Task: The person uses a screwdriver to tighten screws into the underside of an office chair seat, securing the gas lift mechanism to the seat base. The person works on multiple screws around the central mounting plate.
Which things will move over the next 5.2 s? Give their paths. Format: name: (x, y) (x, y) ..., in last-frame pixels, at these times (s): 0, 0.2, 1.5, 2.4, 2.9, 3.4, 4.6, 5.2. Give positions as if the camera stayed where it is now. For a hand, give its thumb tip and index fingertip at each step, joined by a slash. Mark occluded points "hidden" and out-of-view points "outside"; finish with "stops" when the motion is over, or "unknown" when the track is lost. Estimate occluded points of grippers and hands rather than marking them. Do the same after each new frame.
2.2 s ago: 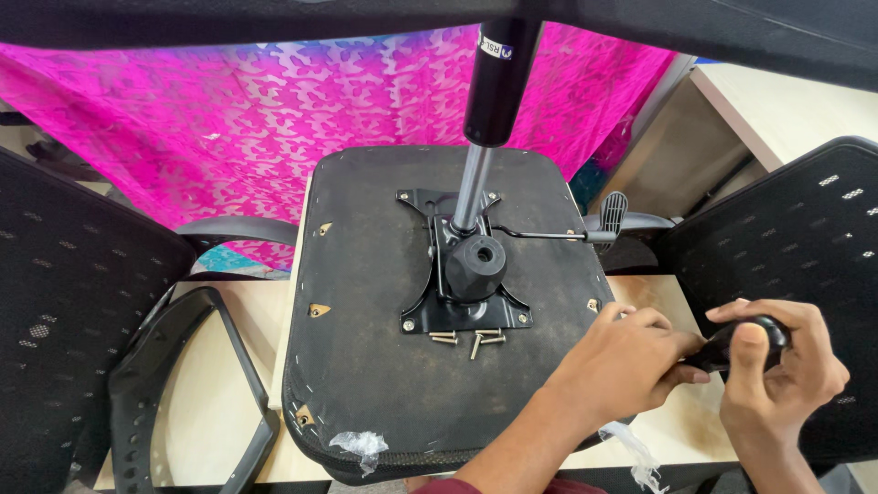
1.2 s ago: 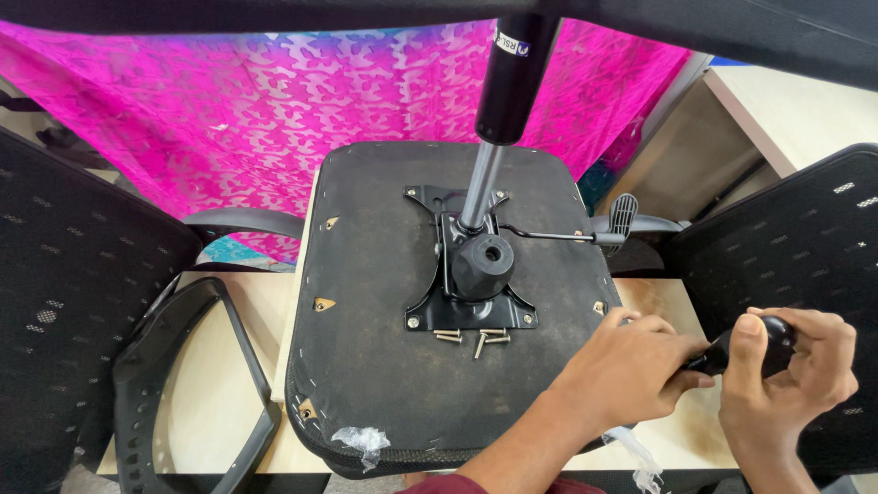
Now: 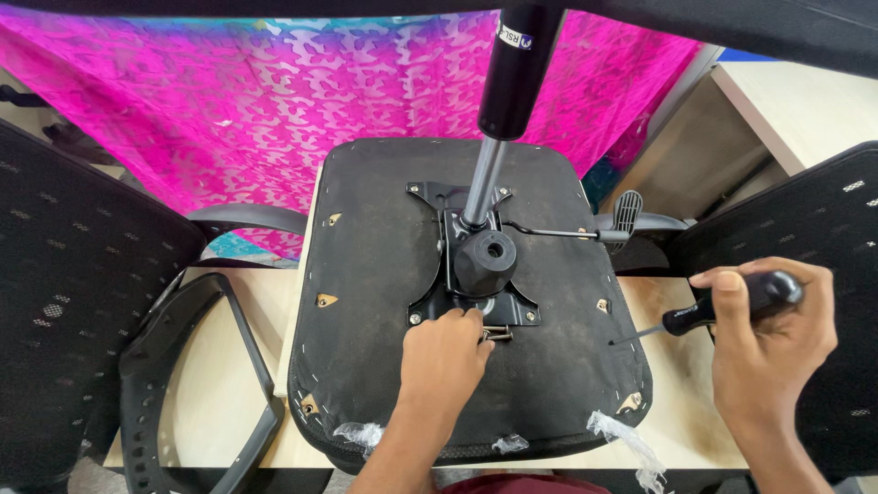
black-handled screwdriver: (702, 313) (677, 309) (728, 293) (697, 253) (685, 249) (681, 247) (686, 238) (684, 250)
left hand: (492, 343)/(476, 326) (488, 340)/(474, 337) (601, 298)/(601, 293) (614, 302)/(609, 298) (613, 308)/(610, 296) (614, 308)/(610, 297) (610, 300)/(607, 296) (618, 308)/(613, 300)
right hand: (729, 273)/(752, 275) (700, 278)/(725, 275) (763, 260)/(792, 268) (763, 217)/(750, 198) (710, 223)/(718, 197) (709, 213)/(715, 195) (730, 209)/(721, 183) (705, 215)/(716, 202)

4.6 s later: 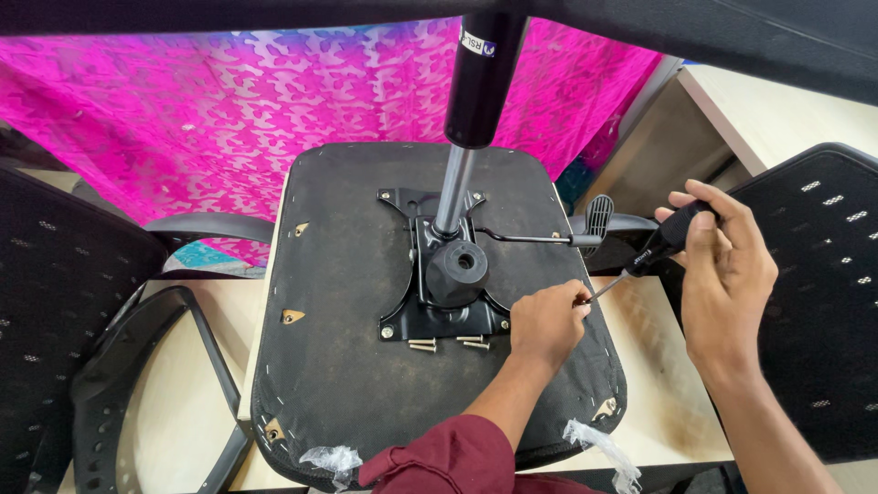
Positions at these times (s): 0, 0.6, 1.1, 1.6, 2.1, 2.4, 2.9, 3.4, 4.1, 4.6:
left hand: (588, 304)/(585, 300) (596, 312)/(591, 304) (597, 312)/(591, 303) (593, 310)/(589, 302) (593, 311)/(589, 300) (591, 312)/(590, 301) (592, 314)/(591, 302) (593, 314)/(589, 300) (636, 306)/(602, 251) (669, 269)/(643, 236)
right hand: (700, 216)/(691, 190) (676, 222)/(687, 208) (711, 226)/(697, 194) (675, 212)/(687, 190) (707, 224)/(710, 187) (700, 217)/(698, 190) (688, 220)/(698, 192) (710, 217)/(697, 184) (703, 216)/(704, 175) (676, 212)/(681, 185)

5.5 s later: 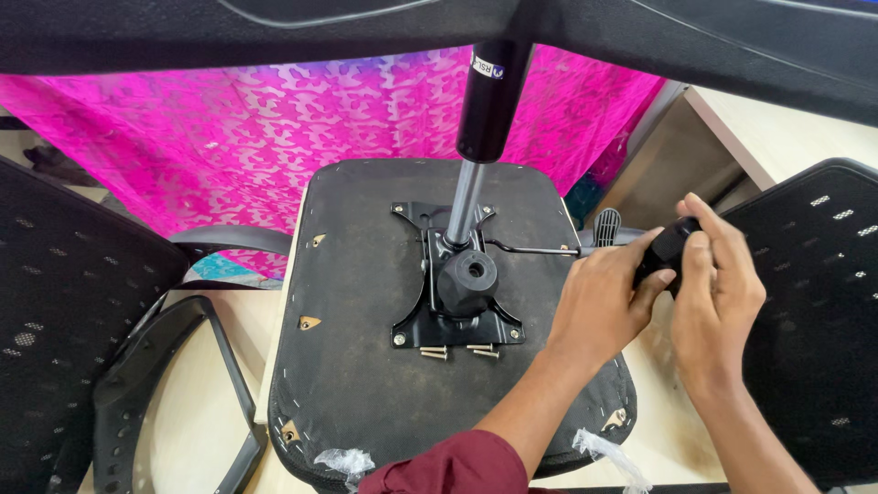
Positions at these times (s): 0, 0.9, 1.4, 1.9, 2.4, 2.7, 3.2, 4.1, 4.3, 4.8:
black-handled screwdriver: (658, 252) (650, 261) (655, 255) (648, 260) (655, 252) (650, 260) (655, 258) (645, 264) (648, 257) (640, 256)
right hand: (696, 242)/(689, 210) (662, 238)/(671, 216) (681, 236)/(681, 205) (658, 230)/(668, 209) (682, 236)/(680, 201) (670, 233)/(674, 206) (685, 236)/(689, 194) (659, 232)/(669, 211) (669, 231)/(671, 202) (659, 231)/(661, 209)

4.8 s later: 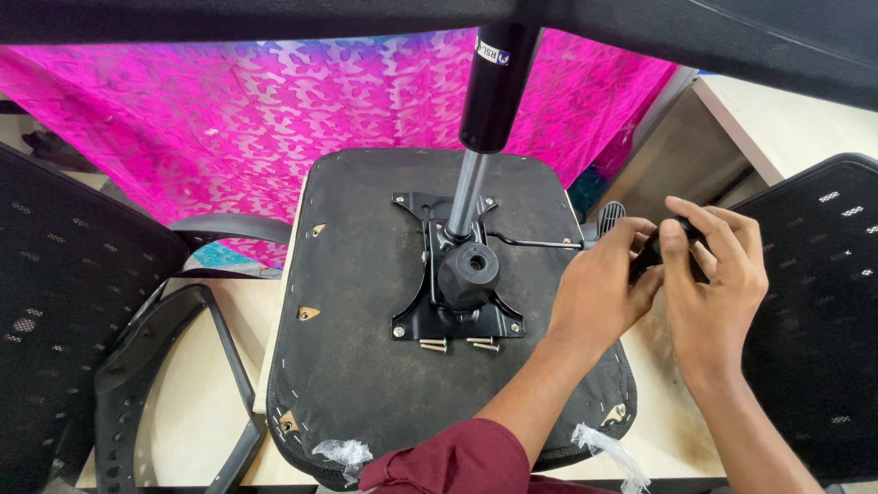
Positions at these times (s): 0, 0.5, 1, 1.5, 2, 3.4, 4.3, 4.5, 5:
right hand: (671, 227)/(674, 205) (689, 230)/(688, 195) (673, 222)/(680, 203) (701, 227)/(692, 196) (671, 222)/(674, 205) (668, 228)/(679, 210) (691, 226)/(691, 196) stops

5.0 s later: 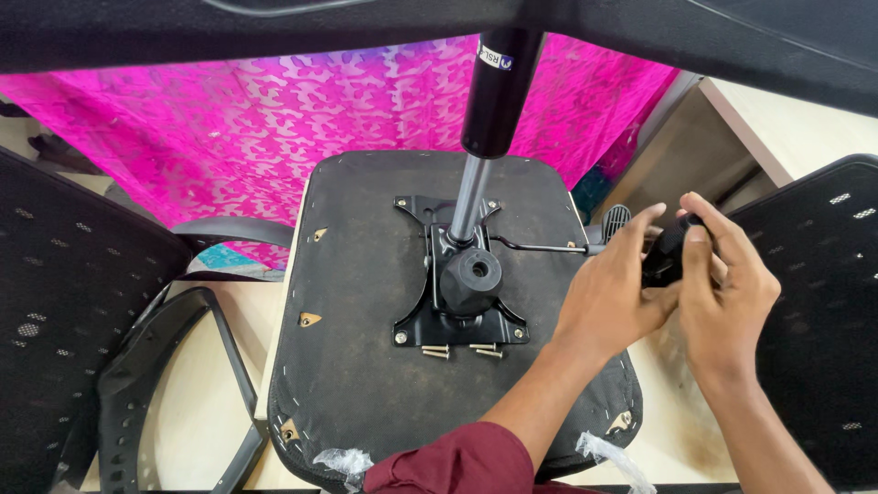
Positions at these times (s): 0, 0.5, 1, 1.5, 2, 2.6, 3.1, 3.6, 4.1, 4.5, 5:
left hand: (681, 279)/(652, 210) (671, 276)/(660, 232) (674, 276)/(651, 237) (676, 280)/(657, 214) (675, 273)/(659, 227) (676, 278)/(661, 216) (672, 280)/(656, 228) (670, 276)/(657, 236) (665, 279)/(653, 227) (667, 278)/(651, 227) (668, 280)/(650, 235)
right hand: (693, 230)/(687, 202) (675, 233)/(679, 205) (684, 237)/(676, 210) (686, 236)/(687, 203) (669, 234)/(671, 217) (687, 236)/(685, 207) (667, 240)/(672, 217) (683, 241)/(680, 219) (680, 248)/(677, 215) (681, 248)/(683, 213) (668, 234)/(676, 208)

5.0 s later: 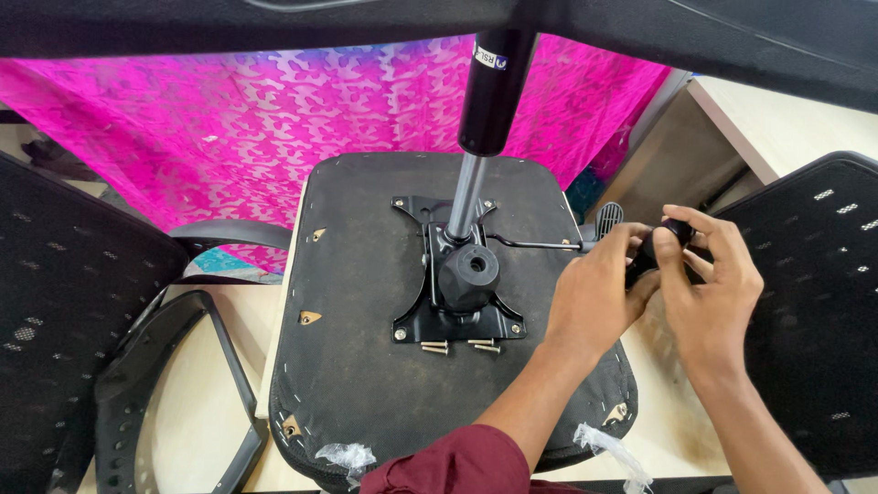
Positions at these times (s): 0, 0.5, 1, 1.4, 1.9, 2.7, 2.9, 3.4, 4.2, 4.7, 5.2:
left hand: (662, 275)/(643, 231) (656, 276)/(647, 236) (660, 270)/(647, 231) (663, 275)/(644, 223) (657, 283)/(640, 240) (660, 280)/(644, 244) (665, 286)/(645, 242) (662, 286)/(640, 248) stops
right hand: (661, 230)/(667, 204) (652, 234)/(665, 209) (679, 236)/(679, 203) (678, 233)/(669, 205) (656, 235)/(667, 215) (671, 235)/(667, 213) (674, 242)/(676, 215) (654, 245)/(668, 219) (666, 235)/(681, 219) (655, 237)/(666, 209) (682, 242)/(672, 212)

